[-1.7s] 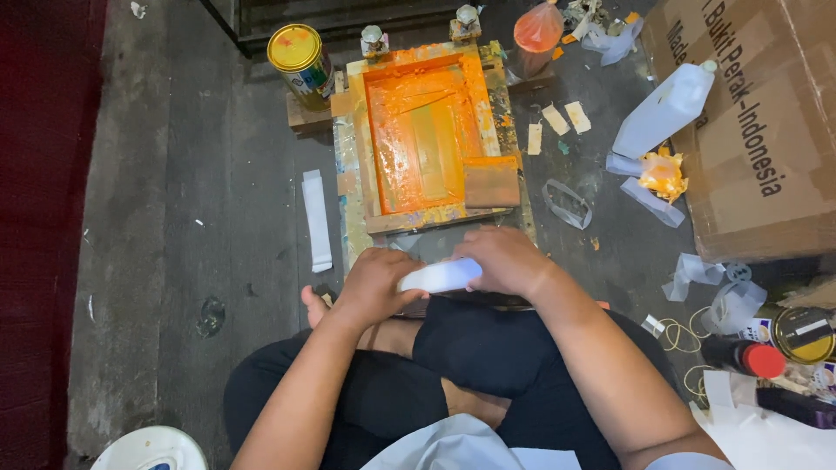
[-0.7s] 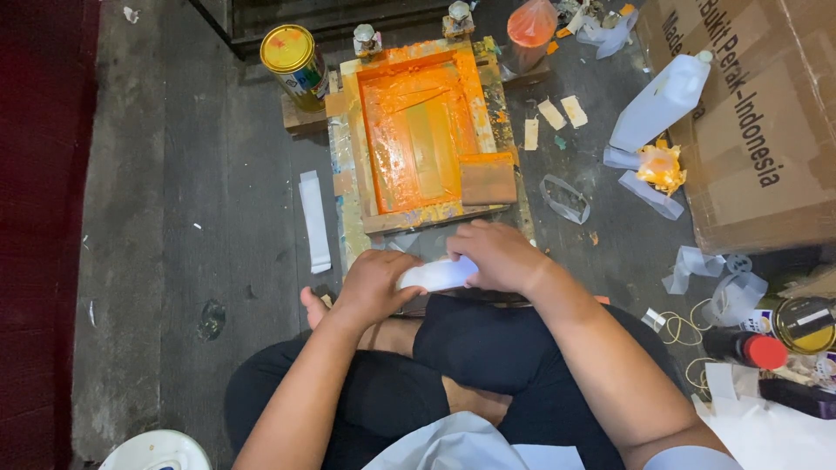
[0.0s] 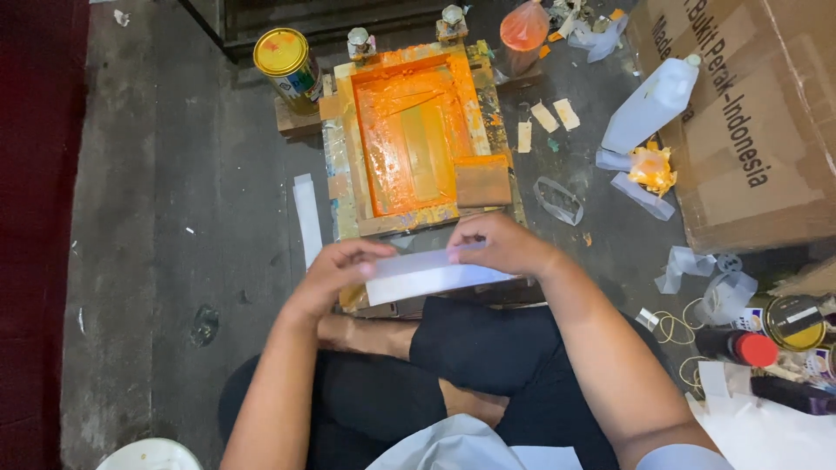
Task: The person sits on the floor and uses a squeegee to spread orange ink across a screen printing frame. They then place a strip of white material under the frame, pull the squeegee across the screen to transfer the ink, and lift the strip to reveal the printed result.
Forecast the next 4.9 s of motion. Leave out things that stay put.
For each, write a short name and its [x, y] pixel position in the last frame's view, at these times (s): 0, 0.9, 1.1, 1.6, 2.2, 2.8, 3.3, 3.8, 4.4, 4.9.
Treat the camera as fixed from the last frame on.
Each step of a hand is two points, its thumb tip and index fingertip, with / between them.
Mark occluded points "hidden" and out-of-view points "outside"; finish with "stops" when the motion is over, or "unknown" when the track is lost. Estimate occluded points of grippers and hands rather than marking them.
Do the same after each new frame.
single translucent white strip: [426, 260] [426, 202] [436, 199] [441, 200] [467, 207] [465, 211] [439, 207] [445, 217] [436, 215] [407, 220]
left hand: [375, 267]/[390, 249] [442, 272]/[427, 229] [427, 264]/[421, 228] [414, 259]/[418, 229] [406, 263]/[421, 240] [423, 265]/[419, 257] [385, 238]/[386, 237] [383, 249]/[389, 241] [379, 244]/[381, 227] [372, 244]/[370, 226]
right hand: [453, 257]/[451, 258] [438, 216]/[437, 221] [436, 218]/[437, 218] [434, 230]/[441, 213] [484, 185]/[492, 176] [501, 175]/[507, 168] [497, 181]/[499, 173] [491, 189]/[498, 173] [482, 192]/[486, 167] [479, 227]/[480, 164]

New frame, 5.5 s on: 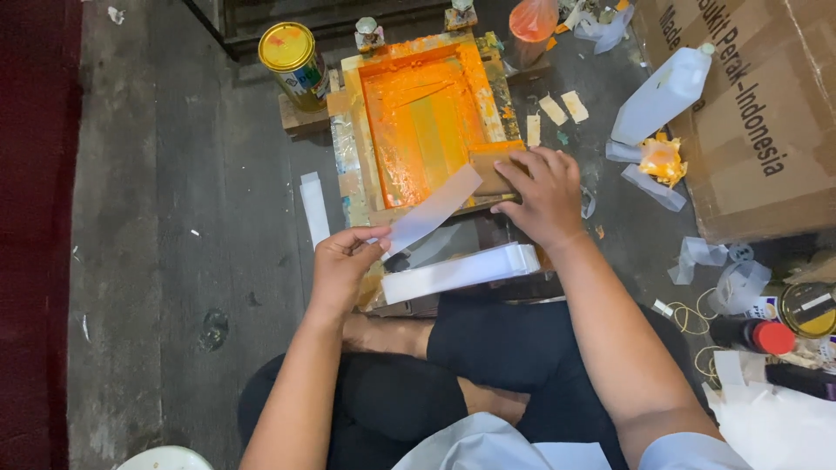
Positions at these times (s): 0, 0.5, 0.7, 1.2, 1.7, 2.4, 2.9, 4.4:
single translucent white strip: [430, 213] [433, 206] [412, 194] [435, 159] [437, 162] [440, 167] [440, 167] hidden
wooden screen printing frame with orange ink: [425, 127] [418, 83] [414, 62] [421, 58] [420, 61] [418, 72] [422, 112] [419, 126]
wooden squeegee: [495, 168] [492, 65] [502, 19] outside [531, 1] [512, 20] [486, 110] [385, 102]
left hand: [393, 242]/[390, 225] [375, 243]/[375, 230] [382, 231]/[379, 211] [432, 210]/[427, 198] [447, 220]/[435, 198] [410, 207]/[393, 188] [381, 206]/[348, 179] [380, 217]/[373, 203]
right hand: [501, 207]/[497, 168] [499, 116]/[518, 64] [495, 80]/[521, 32] [495, 86]/[522, 35] [499, 87]/[521, 41] [502, 111]/[521, 57] [503, 189]/[488, 124] [437, 130]/[413, 127]

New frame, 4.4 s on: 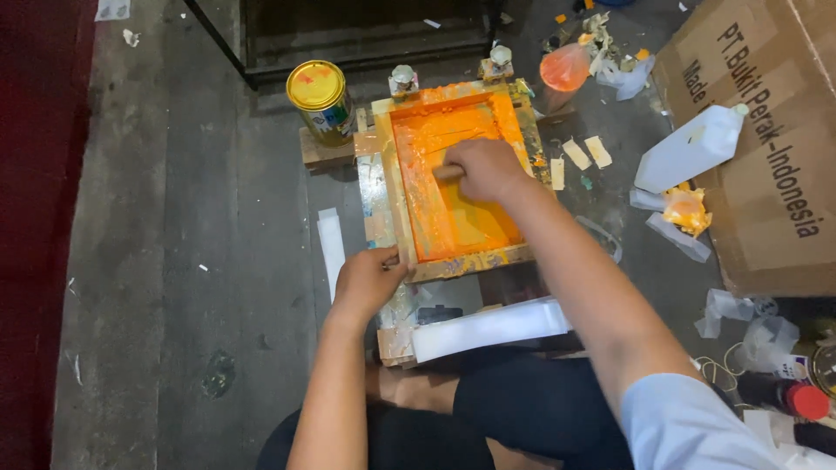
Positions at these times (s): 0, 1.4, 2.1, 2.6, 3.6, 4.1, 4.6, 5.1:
wooden squeegee: [456, 174] [478, 247] [453, 168] [476, 239] [473, 240] [448, 161] [472, 232] [463, 204]
right hand: [472, 178]/[447, 173] [496, 252]/[474, 249] [465, 179]/[443, 161] [487, 243]/[481, 247] [485, 242]/[456, 235] [460, 168]/[442, 155] [482, 236]/[461, 229] [469, 205]/[448, 202]

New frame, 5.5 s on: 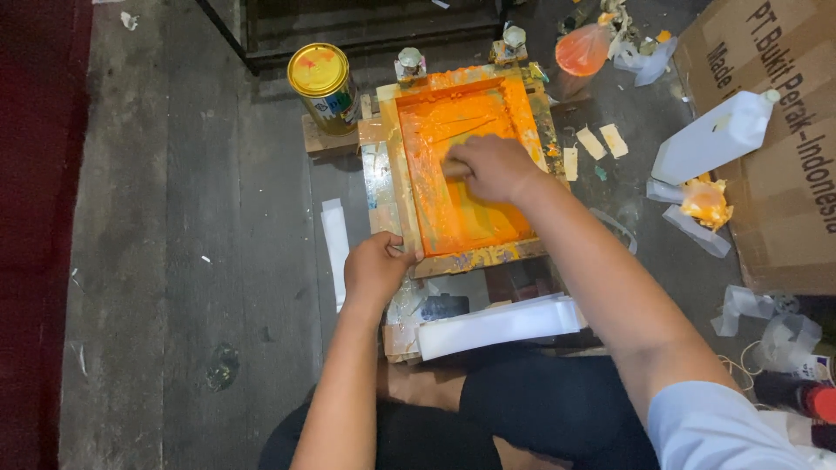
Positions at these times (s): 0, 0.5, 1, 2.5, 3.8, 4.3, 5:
wooden squeegee: [462, 170] [469, 177] [465, 174] [482, 222] [569, 204] [552, 225] [554, 221]
left hand: [415, 255]/[401, 245] [417, 256]/[401, 245] [417, 255]/[400, 244] [418, 254]/[401, 243] [428, 275]/[403, 245] [429, 290]/[407, 254] [426, 285]/[405, 243]
right hand: [470, 177]/[450, 160] [480, 186]/[460, 176] [482, 183]/[454, 165] [485, 218]/[460, 215] [582, 223]/[557, 193] [555, 263]/[539, 210] [553, 255]/[540, 203]

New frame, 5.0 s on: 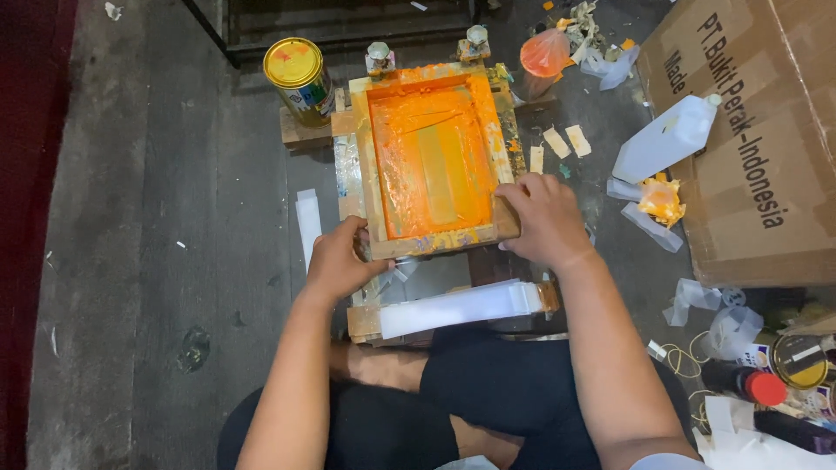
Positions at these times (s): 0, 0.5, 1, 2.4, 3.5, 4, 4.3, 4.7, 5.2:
single translucent white strip: hidden [452, 220] [452, 220] [452, 211] [436, 244] [415, 225] [402, 217] [417, 210] [436, 209]
wooden screen printing frame with orange ink: [431, 158] [435, 138] [431, 122] [433, 124] [434, 156] stops
wooden squeegee: [509, 211] [532, 158] [544, 124] [545, 127] [523, 204] [510, 217] [522, 208] stops
left hand: [387, 269]/[369, 229] [381, 235]/[352, 187] [454, 282]/[453, 261] [464, 282]/[459, 257] [374, 258]/[365, 246] [370, 247]/[350, 226] [370, 248]/[349, 231] [386, 245]/[369, 242] [403, 249]/[389, 244]
right hand: [509, 244]/[496, 194] [516, 203]/[524, 168] [519, 169]/[535, 129] [525, 167]/[536, 135] [510, 241]/[505, 177] [504, 253]/[492, 192] [447, 262]/[457, 198] [396, 257]/[400, 256] [404, 234]/[408, 233]

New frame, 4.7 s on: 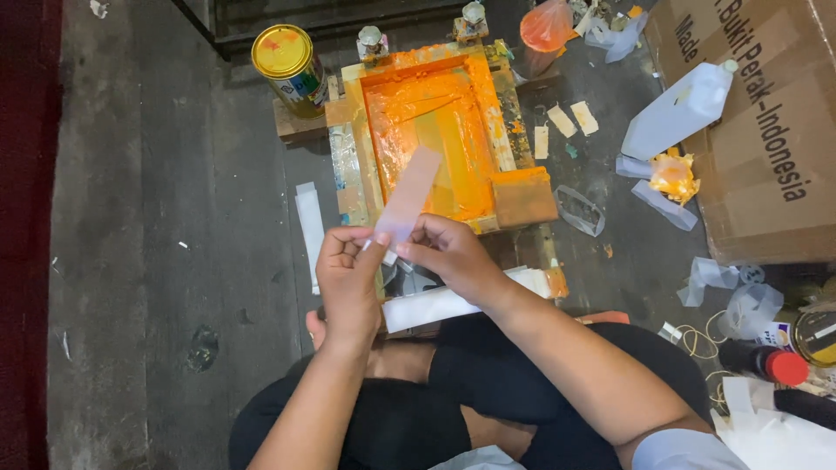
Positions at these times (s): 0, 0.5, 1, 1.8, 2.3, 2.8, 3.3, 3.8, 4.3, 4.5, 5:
single translucent white strip: [408, 201] [430, 201] [449, 187] [434, 197] [431, 197] [440, 199] [445, 194] [443, 194] [450, 188] [452, 192] [457, 208]
left hand: [384, 237]/[367, 235] [402, 240]/[387, 236] [401, 245]/[390, 238] [379, 239]/[372, 231] [374, 241]/[366, 223] [377, 238]/[377, 233] [369, 248]/[378, 219] [381, 234]/[375, 213] [386, 234]/[375, 211] [393, 238]/[383, 214] [415, 247]/[404, 221]
right hand: [395, 249]/[400, 248] [403, 225]/[407, 224] [443, 191]/[445, 188] [494, 159]/[493, 156] [496, 163]/[499, 154] [506, 165]/[505, 155] [519, 159]/[518, 150] [506, 160]/[511, 135] [467, 186]/[461, 173] [437, 213]/[437, 197] [396, 241]/[410, 213]

